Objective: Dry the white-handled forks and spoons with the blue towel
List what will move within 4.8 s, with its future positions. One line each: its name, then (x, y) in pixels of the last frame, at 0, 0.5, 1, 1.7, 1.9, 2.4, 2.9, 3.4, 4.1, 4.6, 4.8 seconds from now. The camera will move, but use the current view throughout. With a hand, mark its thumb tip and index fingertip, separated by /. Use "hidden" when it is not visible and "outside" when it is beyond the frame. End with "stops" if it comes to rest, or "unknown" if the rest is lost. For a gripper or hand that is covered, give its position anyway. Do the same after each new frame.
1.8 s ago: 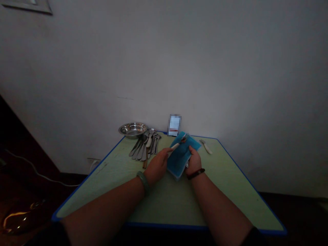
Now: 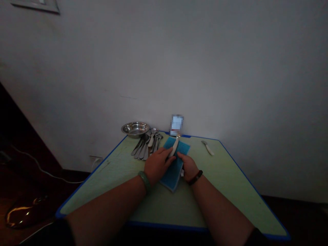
white-handled fork: (176, 145) (180, 146) (182, 144) (180, 144) (178, 145) (168, 148) (166, 146) (156, 141) (173, 148) (177, 146) (176, 146)
left hand: (174, 157)/(173, 148) (175, 157)/(174, 155) (175, 158)/(177, 152) (175, 158)/(177, 153) (172, 155)/(173, 150) (170, 151)/(170, 149) (167, 149)/(166, 149) (157, 142)/(158, 142) (171, 153)/(171, 150) (172, 160)/(176, 147) (174, 161)/(175, 147)

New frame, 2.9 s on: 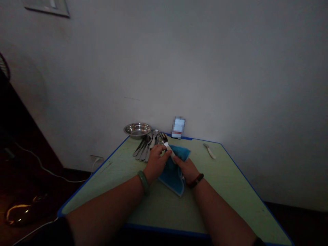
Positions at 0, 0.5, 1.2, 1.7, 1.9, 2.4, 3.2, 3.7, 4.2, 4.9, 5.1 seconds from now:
white-handled fork: (169, 148) (159, 143) (176, 150) (180, 148) (179, 148) (181, 147) (183, 148) (182, 147) (182, 146) (179, 144) (178, 144)
blue towel: (174, 171) (175, 168) (174, 171) (177, 168) (177, 168) (177, 168) (178, 165) (177, 167) (177, 167) (175, 171) (174, 172)
left hand: (169, 151)/(168, 151) (161, 144)/(161, 144) (174, 155)/(174, 153) (175, 162)/(179, 150) (177, 164)/(178, 150) (177, 163)/(179, 153) (177, 164)/(179, 159) (178, 162)/(180, 156) (178, 162)/(181, 154) (176, 159)/(178, 151) (175, 158)/(177, 149)
right hand: (175, 157)/(172, 151) (178, 155)/(176, 151) (175, 157)/(173, 152) (180, 154)/(176, 150) (181, 154)/(176, 150) (180, 153)/(175, 152) (184, 150)/(177, 150) (182, 151)/(176, 153) (181, 153)/(176, 152) (179, 154)/(174, 153) (177, 155)/(173, 154)

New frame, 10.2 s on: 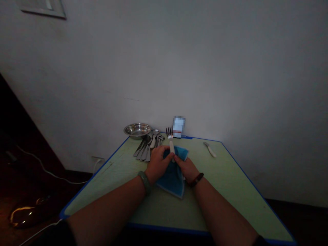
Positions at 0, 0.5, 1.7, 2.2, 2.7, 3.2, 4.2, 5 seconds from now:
white-handled fork: (172, 145) (169, 143) (176, 148) (181, 150) (184, 150) (185, 150) (182, 147) (181, 146)
blue towel: (173, 172) (173, 173) (172, 176) (176, 169) (179, 165) (179, 165) (177, 167) (177, 169)
left hand: (172, 154)/(171, 149) (170, 152)/(169, 147) (172, 155)/(171, 150) (175, 159)/(177, 152) (177, 161)/(177, 151) (177, 162)/(177, 152) (178, 163)/(179, 151) (178, 162)/(179, 150)
right hand: (176, 157)/(171, 154) (174, 158)/(171, 156) (175, 158)/(172, 158) (180, 153)/(176, 151) (185, 150)/(182, 147) (184, 150)/(180, 148) (181, 151)/(176, 150) (180, 153)/(175, 150)

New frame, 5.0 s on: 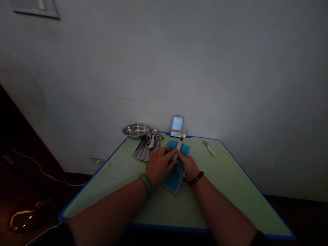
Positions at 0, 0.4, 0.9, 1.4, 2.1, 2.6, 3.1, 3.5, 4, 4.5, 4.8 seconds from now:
white-handled fork: (179, 146) (179, 144) (172, 147) (168, 147) (166, 146) (163, 141) (170, 145) (175, 147) (176, 148) (180, 148) (180, 148)
blue towel: (176, 168) (174, 169) (173, 173) (172, 174) (173, 175) (174, 172) (174, 172) (177, 169) (178, 168) stops
left hand: (176, 161)/(177, 149) (175, 160)/(177, 148) (170, 151)/(169, 144) (170, 151)/(170, 145) (169, 150)/(170, 148) (168, 149)/(166, 146) (173, 153)/(168, 147) (175, 156)/(172, 153) (177, 165)/(178, 152) stops
right hand: (179, 152)/(174, 149) (176, 155)/(173, 151) (174, 158)/(172, 156) (173, 159)/(170, 157) (172, 159)/(170, 157) (175, 156)/(173, 154) (176, 155)/(173, 154) (179, 153)/(176, 153) (180, 151)/(177, 151) (183, 149)/(180, 149) (183, 149)/(180, 149)

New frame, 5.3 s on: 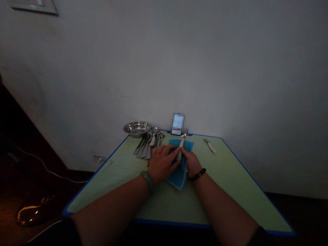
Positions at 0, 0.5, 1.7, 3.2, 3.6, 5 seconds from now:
white-handled fork: (181, 145) (180, 143) (172, 145) (161, 138) (169, 140) (181, 153)
blue towel: (179, 165) (178, 166) (173, 171) (173, 169) (176, 164) (184, 158)
left hand: (179, 162)/(181, 149) (178, 160)/(179, 146) (172, 150)/(171, 145) (165, 144)/(164, 138) (169, 148)/(170, 140) (171, 157)/(176, 156)
right hand: (182, 147)/(178, 147) (180, 149)/(175, 147) (175, 154)/(172, 152) (174, 158)/(172, 153) (180, 150)/(178, 148) (191, 148)/(188, 147)

